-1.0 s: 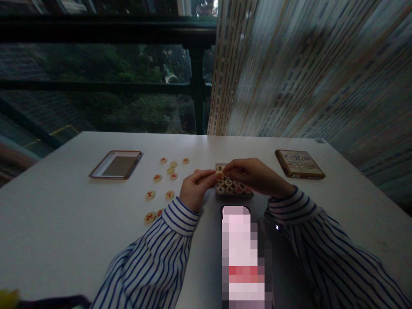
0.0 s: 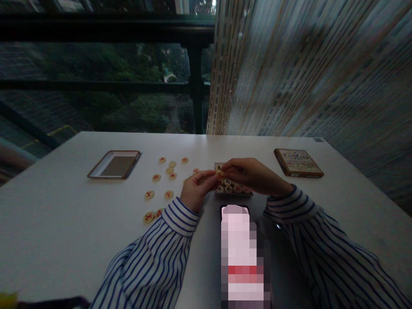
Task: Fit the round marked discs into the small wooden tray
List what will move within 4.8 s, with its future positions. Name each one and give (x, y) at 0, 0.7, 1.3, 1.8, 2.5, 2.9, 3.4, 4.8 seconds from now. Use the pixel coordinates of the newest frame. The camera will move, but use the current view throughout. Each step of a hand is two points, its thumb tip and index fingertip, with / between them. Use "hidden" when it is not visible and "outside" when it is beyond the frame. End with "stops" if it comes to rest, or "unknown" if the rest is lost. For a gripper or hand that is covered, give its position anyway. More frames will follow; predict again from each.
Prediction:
right hand: (224, 175)/(221, 173) (225, 178)/(220, 178) (225, 177)/(220, 174) (226, 176)/(220, 173) (225, 175)/(220, 174) (222, 180)/(216, 175) (221, 182)/(218, 176) (230, 189)/(230, 190)

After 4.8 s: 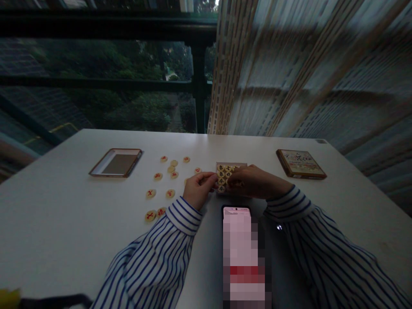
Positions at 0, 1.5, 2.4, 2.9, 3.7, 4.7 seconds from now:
left hand: (219, 175)/(217, 176) (219, 176)/(218, 177) (202, 165)/(200, 166) (193, 162)/(192, 163) (155, 152)/(155, 151) (147, 155)/(149, 155)
right hand: (232, 190)/(232, 190) (234, 190)/(232, 191) (246, 176)/(247, 180) (246, 173)/(246, 177) (238, 171)/(236, 172) (200, 164)/(199, 164)

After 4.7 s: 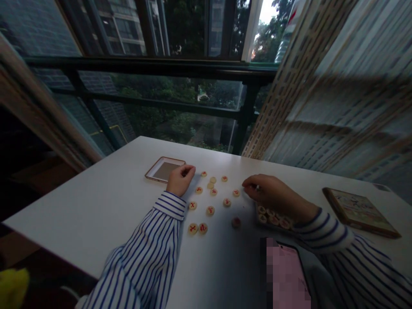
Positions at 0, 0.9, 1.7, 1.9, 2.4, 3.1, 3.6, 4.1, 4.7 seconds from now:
round wooden disc with red character: (213, 180) hidden (210, 171) (209, 171) (206, 173) (202, 174) (195, 182) stops
round wooden disc with red character: (210, 185) (210, 185) (210, 185) (210, 185) (210, 185) (210, 185) (210, 185) (209, 185) (209, 177)
left hand: (196, 169)/(195, 169) (193, 171)/(195, 170) (198, 174)/(200, 172) (201, 176)/(202, 172) (206, 178)/(207, 171) (202, 179)/(202, 173) (195, 183)/(196, 183) stops
right hand: (247, 188)/(244, 188) (217, 181)/(210, 181) (211, 174)/(208, 172) (210, 171)/(206, 171) (208, 171)/(205, 176) (208, 172)/(204, 176) (212, 181)/(209, 179) (209, 186)/(208, 183) (209, 178)/(207, 178)

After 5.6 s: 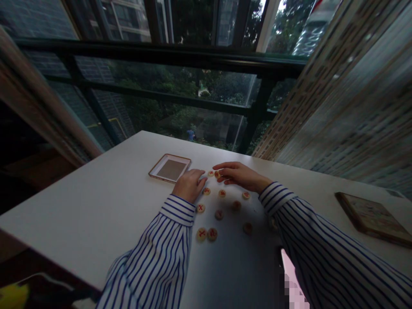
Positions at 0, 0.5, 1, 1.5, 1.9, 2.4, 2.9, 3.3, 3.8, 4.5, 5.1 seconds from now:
round wooden disc with red character: hidden hidden hidden hidden hidden (201, 182) (201, 184) (202, 180) (204, 175) (219, 181) (257, 195)
round wooden disc with red character: (218, 174) (217, 175) (216, 176) (216, 176) (218, 177) (218, 181) stops
left hand: (205, 179)/(206, 173) (217, 182)/(214, 175) (216, 181)/(217, 173) (214, 181)/(217, 171) (208, 178)/(212, 168) (199, 182)/(203, 175) (200, 185)/(203, 178) (200, 182)/(204, 175) (205, 178)/(205, 169) (220, 185)/(217, 175) (259, 201)/(255, 188)
right hand: (218, 173)/(213, 170) (219, 175)/(215, 171) (220, 179)/(218, 173) (219, 179)/(215, 173) (220, 181)/(213, 173) (220, 183)/(216, 183) (219, 183)/(216, 181) (221, 181)/(216, 175) (235, 179)/(228, 175) (272, 178)/(261, 173) (294, 190)/(281, 184)

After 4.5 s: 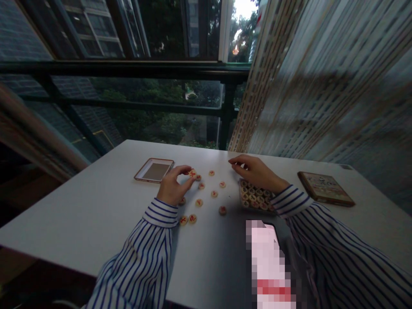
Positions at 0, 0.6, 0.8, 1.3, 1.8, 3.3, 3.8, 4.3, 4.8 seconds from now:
round wooden disc with red character: (192, 173) (222, 180) (234, 184) (248, 185) (247, 194) (249, 192) (248, 189) (246, 188) (245, 191)
left hand: (194, 177)/(191, 169) (224, 185)/(221, 175) (235, 187)/(232, 177) (250, 189)/(247, 179) (250, 195)/(246, 187) (253, 199)/(249, 190) (249, 191)/(248, 189) (247, 189)/(245, 187) (246, 189)/(244, 191)
right hand: (235, 166)/(228, 163) (251, 172)/(244, 169) (254, 175)/(247, 172) (259, 180)/(254, 180) (258, 183)/(256, 185) (254, 194)/(249, 193) (253, 190)/(247, 189) (252, 191)/(246, 187) (250, 196)/(245, 193)

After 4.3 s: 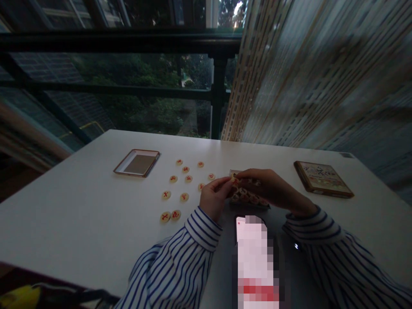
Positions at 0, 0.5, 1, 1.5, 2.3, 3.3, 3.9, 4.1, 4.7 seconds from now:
round wooden disc with red character: (234, 181) (233, 184) (234, 185) hidden hidden hidden hidden (236, 197) (236, 197)
left hand: (234, 182)/(233, 179) (233, 182)/(232, 184) (227, 182)/(226, 182) (226, 182)/(224, 181) (225, 183)/(224, 181) (225, 182)/(224, 181) (225, 181)/(224, 180) (224, 180)/(223, 179) (217, 175)/(215, 172)
right hand: (241, 184)/(234, 180) (237, 189)/(233, 186) (238, 191)/(234, 187) (237, 196)/(237, 196) (239, 198)/(241, 201) (238, 198)/(237, 201) (244, 187)/(239, 185) (248, 175)/(243, 175) (250, 174)/(240, 171)

